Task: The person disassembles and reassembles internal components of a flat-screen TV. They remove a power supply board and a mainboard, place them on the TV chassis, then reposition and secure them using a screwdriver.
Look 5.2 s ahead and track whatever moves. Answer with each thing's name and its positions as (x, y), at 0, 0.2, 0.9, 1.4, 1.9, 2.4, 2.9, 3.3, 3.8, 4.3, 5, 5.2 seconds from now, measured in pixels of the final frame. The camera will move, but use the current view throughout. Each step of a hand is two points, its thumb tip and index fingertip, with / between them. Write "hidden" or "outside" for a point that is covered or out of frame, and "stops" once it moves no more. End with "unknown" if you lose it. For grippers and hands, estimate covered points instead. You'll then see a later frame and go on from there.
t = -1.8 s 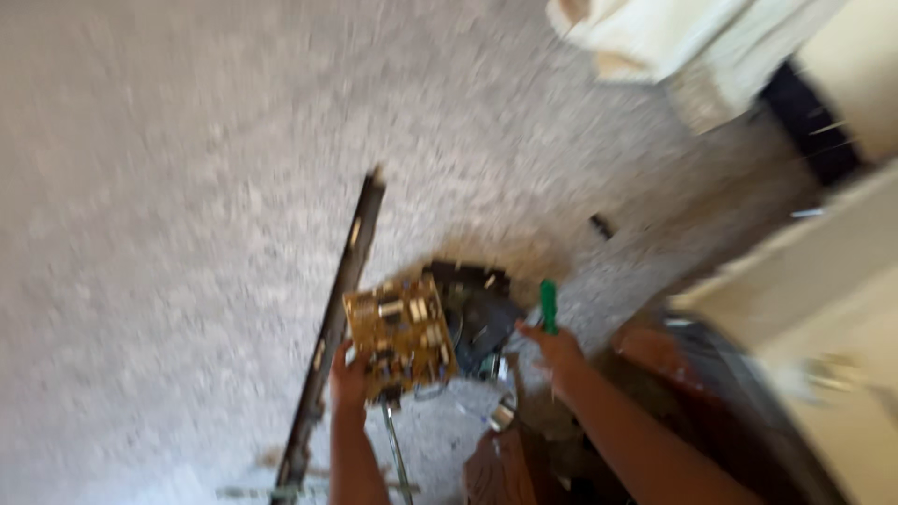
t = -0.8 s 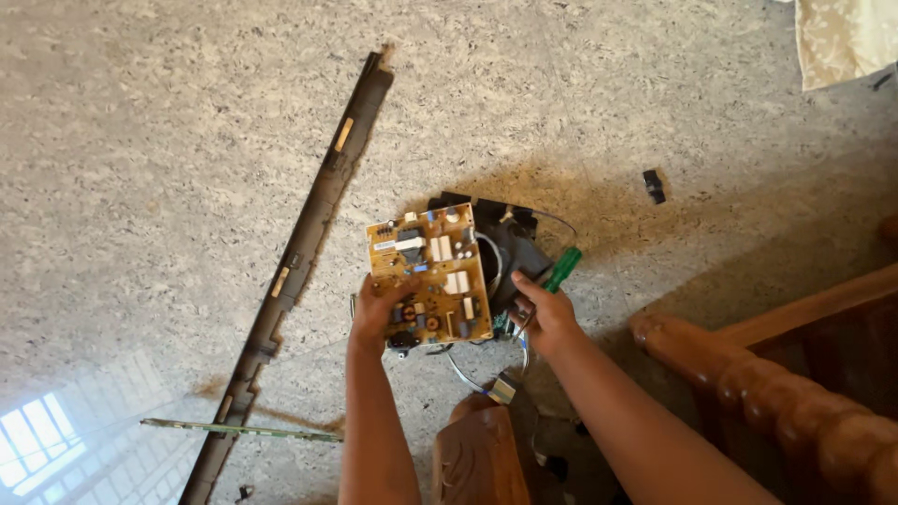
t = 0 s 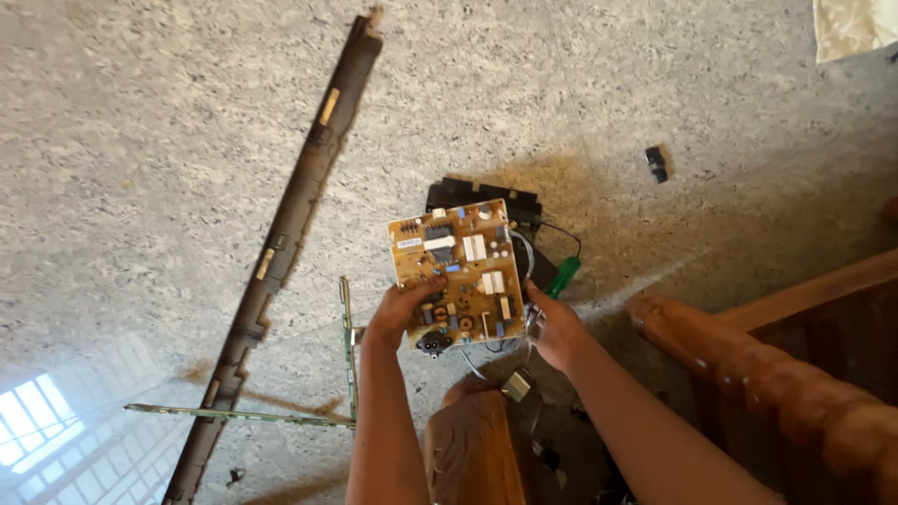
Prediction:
brown power supply board: (456, 275) (457, 270) (470, 300) (441, 358) (672, 487) hidden hidden hidden hidden hidden hidden hidden
green-handled screwdriver: (553, 295) (551, 294) (563, 312) (625, 444) outside hidden hidden hidden hidden hidden hidden hidden
black plastic speaker box: (533, 265) (536, 263) (542, 285) (558, 340) outside hidden hidden hidden hidden hidden hidden hidden
left hand: (440, 283)/(442, 280) (438, 281)/(442, 275) (448, 316)/(451, 301) (424, 378)/(435, 358) outside/(521, 453) unknown
right hand: (533, 287)/(526, 293) (530, 285)/(524, 286) (541, 304)/(539, 313) (612, 419)/(607, 417) outside unknown

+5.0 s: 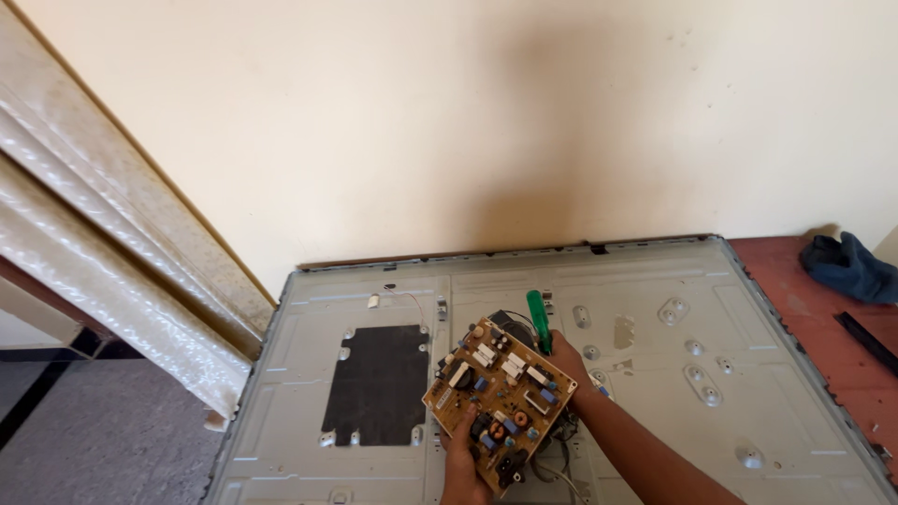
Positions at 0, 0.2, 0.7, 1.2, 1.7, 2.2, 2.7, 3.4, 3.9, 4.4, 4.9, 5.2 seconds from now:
brown power supply board: (500, 403) (503, 405) (504, 401) (541, 407) (480, 413) (344, 386) (366, 391) (380, 397) (377, 403) (389, 394) (385, 403) (385, 403)
green-handled screwdriver: (546, 346) (548, 345) (574, 346) (662, 409) (639, 432) outside outside outside outside outside outside outside
black plastic speaker box: (512, 331) (510, 328) (498, 368) (479, 431) stops
left hand: (473, 408)/(459, 417) (472, 408)/(446, 421) (455, 399)/(446, 399) (544, 469)/(548, 433) (464, 439)/(453, 418) (294, 383)/(287, 359) (332, 377)/(327, 363) (342, 382)/(328, 368) (356, 398)/(338, 380) (412, 441)/(379, 401) (463, 448)/(425, 413) (527, 485)/(482, 442)
right hand: (524, 353)/(538, 346) (530, 348)/(535, 346) (562, 350)/(560, 345) (663, 410)/(638, 410) (621, 430)/(609, 426) outside outside outside outside/(609, 499) outside/(604, 490) outside outside

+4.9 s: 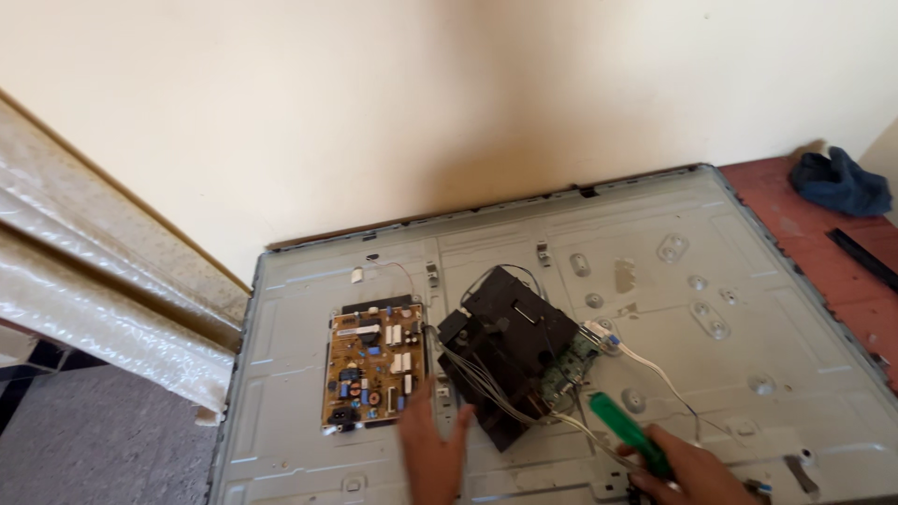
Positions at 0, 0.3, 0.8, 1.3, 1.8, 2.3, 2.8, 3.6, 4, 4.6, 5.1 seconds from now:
green-handled screwdriver: (655, 457) (654, 448) (563, 416) (562, 399) (583, 377) (599, 349) (607, 348) (654, 468) (625, 433) (621, 427) (628, 411)
black plastic speaker box: (492, 389) (492, 389) (501, 392) (497, 396) (492, 402) (502, 420) (483, 449) outside (576, 487) (555, 460) (555, 460)
left hand: (469, 406)/(426, 378) (534, 431)/(486, 397) (500, 415)/(488, 415) (503, 395)/(511, 406) (497, 405)/(492, 404) (495, 423)/(496, 428) (518, 473)/(475, 455) outside/(536, 503) (525, 480)/(529, 470) (453, 432)/(419, 388) (425, 378)/(400, 357)
right hand: (630, 476)/(629, 449) (630, 456)/(640, 447) (556, 429)/(565, 401) (552, 417)/(560, 384) (561, 402)/(571, 376) (575, 361)/(586, 349) (580, 360)/(595, 350) (629, 481)/(636, 461) (604, 466)/(610, 429) (605, 440)/(612, 416) (609, 416)/(610, 402)

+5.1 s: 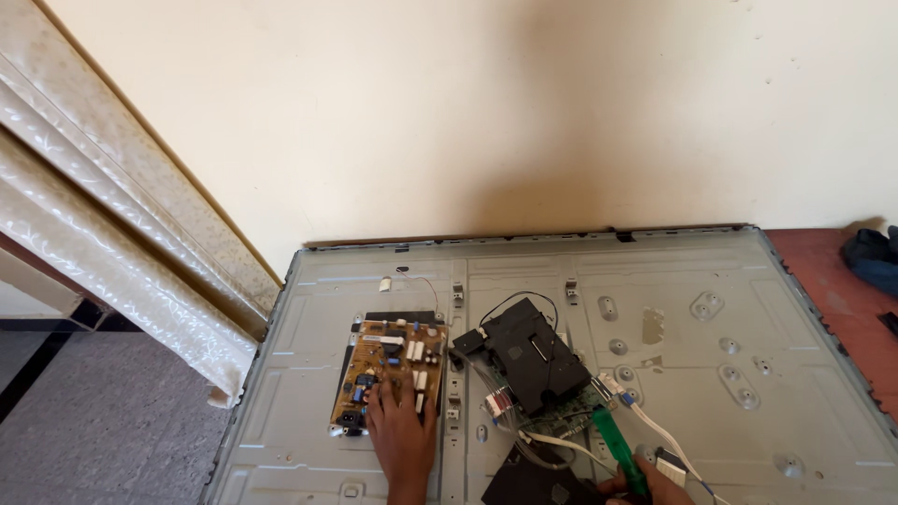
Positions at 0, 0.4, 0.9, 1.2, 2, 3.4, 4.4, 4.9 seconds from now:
green-handled screwdriver: (631, 473) (622, 478) (743, 472) (741, 477) (741, 477) outside outside outside
green mainboard with black bracket: (547, 411) (547, 411) (547, 411) (547, 411) (547, 411) (547, 411) (555, 400) (621, 383)
black plastic speaker box: (535, 353) (535, 353) (535, 353) (535, 353) (527, 369) outside outside outside
left hand: (426, 399)/(405, 373) (430, 392)/(403, 368) (522, 451)/(500, 419) (526, 467)/(507, 435) (537, 471)/(506, 439) outside outside outside
right hand: (610, 474)/(612, 459) (604, 491)/(618, 480) (736, 473)/(742, 458) (687, 435)/(702, 405) (538, 376)/(560, 343) (729, 490)/(724, 444) (567, 340)/(570, 326) (609, 340)/(619, 332)

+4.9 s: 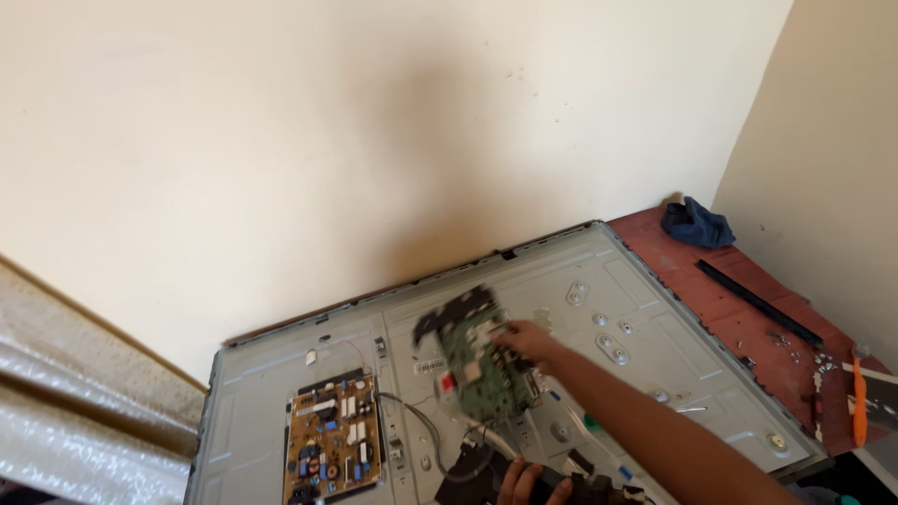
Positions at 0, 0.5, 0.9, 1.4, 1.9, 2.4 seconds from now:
green mainboard with black bracket: (481, 362) (563, 340) (573, 347) (563, 345) stops
black plastic speaker box: (568, 490) (574, 494) (568, 489) (570, 492) (570, 488) (562, 466)
left hand: (562, 481)/(566, 469) (539, 486)/(545, 469) (534, 482)/(540, 465) (529, 487)/(537, 461) outside/(533, 448) (533, 461)/(534, 446)
right hand: (490, 338)/(501, 330) (579, 332)/(582, 335) (589, 342)/(593, 344) (575, 348)/(590, 351) (584, 362)/(593, 360) (593, 325)/(598, 313)

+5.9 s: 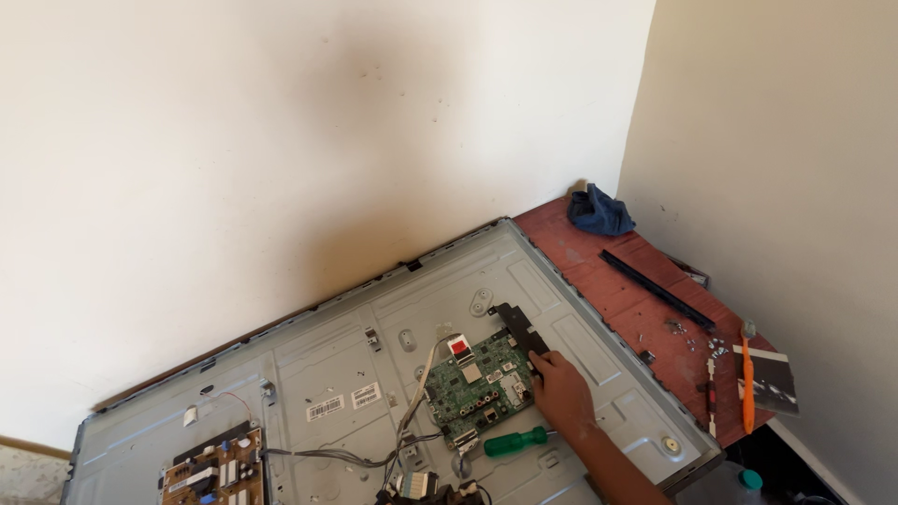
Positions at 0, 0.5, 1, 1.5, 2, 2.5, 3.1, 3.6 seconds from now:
green mainboard with black bracket: (481, 383) (480, 384) (481, 385) (487, 394) (490, 398) stops
right hand: (534, 377)/(530, 352) (536, 386)/(525, 361) (540, 385)/(528, 368) (547, 394)/(536, 374) (554, 399)/(540, 379) (550, 397)/(537, 376) (551, 400)/(539, 376) (537, 459)/(527, 440)

